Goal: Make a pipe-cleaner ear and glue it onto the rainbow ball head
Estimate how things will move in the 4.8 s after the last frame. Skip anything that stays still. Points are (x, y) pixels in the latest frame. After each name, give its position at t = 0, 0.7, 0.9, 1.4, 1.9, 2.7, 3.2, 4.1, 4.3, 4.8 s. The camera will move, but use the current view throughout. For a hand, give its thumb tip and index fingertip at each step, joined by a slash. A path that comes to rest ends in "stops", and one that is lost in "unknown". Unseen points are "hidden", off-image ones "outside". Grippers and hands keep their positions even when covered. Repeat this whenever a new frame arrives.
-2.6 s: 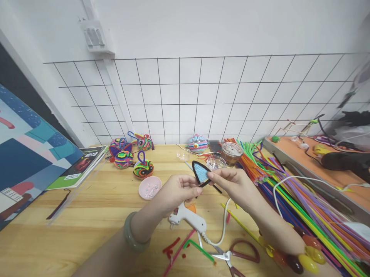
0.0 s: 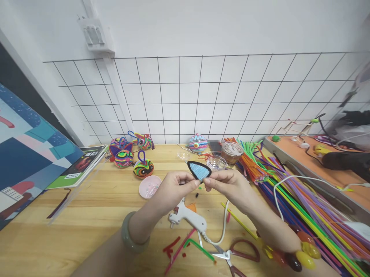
blue and black pipe-cleaner ear: (199, 171) (200, 171) (202, 175) (202, 176) (203, 177) (198, 189) (197, 181) (191, 182) (190, 181) (190, 179)
left hand: (200, 182)/(199, 189) (201, 183)/(201, 189) (201, 186)/(200, 192) (200, 186)/(199, 192) (200, 187)/(199, 193) (199, 179)/(196, 185) (201, 178)/(200, 176) (194, 171)/(194, 177) (193, 169)/(192, 176) (190, 168)/(193, 173)
right hand: (204, 181)/(207, 191) (206, 178)/(207, 189) (207, 175)/(200, 167) (207, 176)/(200, 179) (206, 178)/(210, 191) (199, 191)/(201, 194) (203, 180)/(203, 192) (201, 184)/(193, 181) (202, 185)/(192, 180) (201, 181)/(196, 181)

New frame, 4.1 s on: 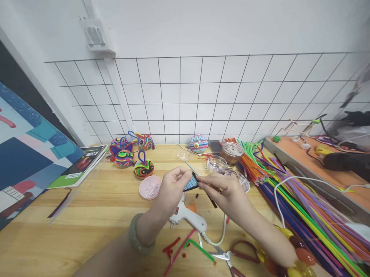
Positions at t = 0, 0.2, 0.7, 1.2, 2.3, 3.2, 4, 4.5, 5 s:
blue and black pipe-cleaner ear: (191, 182) (190, 182) (190, 179) (191, 180) (182, 194) (177, 180) (186, 188) stops
red-handled scissors: (232, 257) (232, 257) (232, 257) (232, 257) (232, 257) (254, 259) (201, 202) stops
left hand: (194, 172)/(194, 177) (193, 170)/(192, 176) (190, 168)/(193, 173) (192, 169)/(195, 174) (195, 182)/(192, 188) (185, 166)/(185, 172) (195, 172)/(194, 178) stops
right hand: (201, 185)/(193, 182) (202, 186)/(192, 180) (201, 182)/(197, 181) (200, 181)/(201, 190) (207, 189)/(205, 187) (238, 253)/(229, 235) (192, 198)/(192, 195) (191, 196)/(191, 195) (192, 194)/(192, 195)

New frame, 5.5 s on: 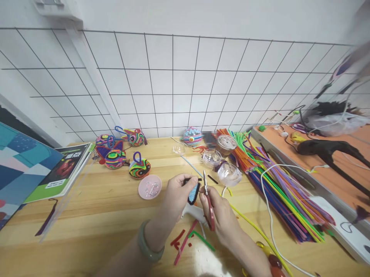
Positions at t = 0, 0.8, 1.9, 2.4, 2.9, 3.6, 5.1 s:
blue and black pipe-cleaner ear: (194, 192) (189, 187) (184, 178) (176, 169) (176, 164) stops
red-handled scissors: (209, 200) (216, 197) (206, 192) stops
white hot glue gun: (194, 212) (194, 212) (184, 206) (214, 182) (220, 188) (215, 188) (215, 187)
left hand: (199, 177)/(198, 181) (195, 173)/(193, 176) (188, 171)/(187, 172) (178, 167)/(178, 159) (174, 161)/(176, 162) (175, 163)/(177, 163) (177, 164)/(179, 164)
right hand: (201, 195)/(198, 194) (205, 195)/(202, 199) (198, 216)/(189, 202) (210, 193)/(207, 186) (216, 204)/(207, 194) (211, 204)/(203, 193) (210, 204)/(205, 200)

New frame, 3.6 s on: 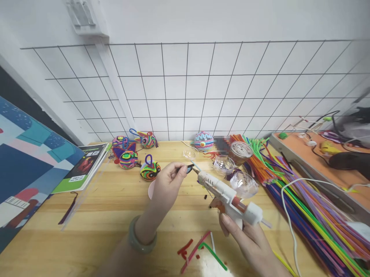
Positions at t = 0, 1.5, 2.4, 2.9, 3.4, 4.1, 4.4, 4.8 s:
blue and black pipe-cleaner ear: (188, 168) (188, 168) (188, 168) (188, 169) (187, 169) (185, 170) (185, 168) (191, 179)
white hot glue gun: (228, 199) (228, 198) (227, 197) (228, 198) (227, 197) (227, 198) (224, 197) (193, 209)
right hand: (223, 216)/(214, 202) (222, 215)/(217, 210) (221, 215)/(218, 217) (222, 215)/(219, 218) (222, 214)/(219, 217) (223, 216)/(219, 217) (221, 213)/(217, 209) (205, 220)/(198, 201)

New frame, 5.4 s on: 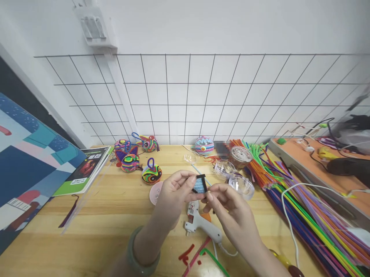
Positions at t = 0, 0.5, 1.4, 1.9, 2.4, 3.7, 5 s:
blue and black pipe-cleaner ear: (199, 185) (200, 185) (201, 185) (201, 184) (199, 184) (195, 178) (207, 183)
left hand: (197, 177)/(197, 178) (201, 178)/(199, 180) (201, 178)/(199, 180) (202, 178)/(199, 180) (200, 176)/(198, 179) (192, 173)/(193, 174) (203, 181)/(202, 185)
right hand: (209, 195)/(209, 193) (206, 188)/(205, 193) (207, 186)/(207, 194) (207, 185)/(207, 193) (204, 183)/(205, 191) (205, 185)/(202, 176) (217, 180)/(212, 179)

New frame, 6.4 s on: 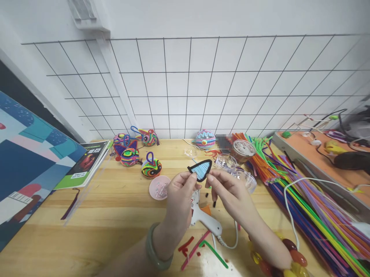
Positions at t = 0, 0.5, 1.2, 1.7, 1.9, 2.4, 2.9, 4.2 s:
right hand: (209, 177)/(204, 180) (205, 178)/(207, 190) (204, 179)/(207, 190) (207, 177)/(204, 171) (207, 178)/(203, 171) (206, 180)/(209, 159) (206, 180)/(210, 158) (218, 173)/(219, 155)

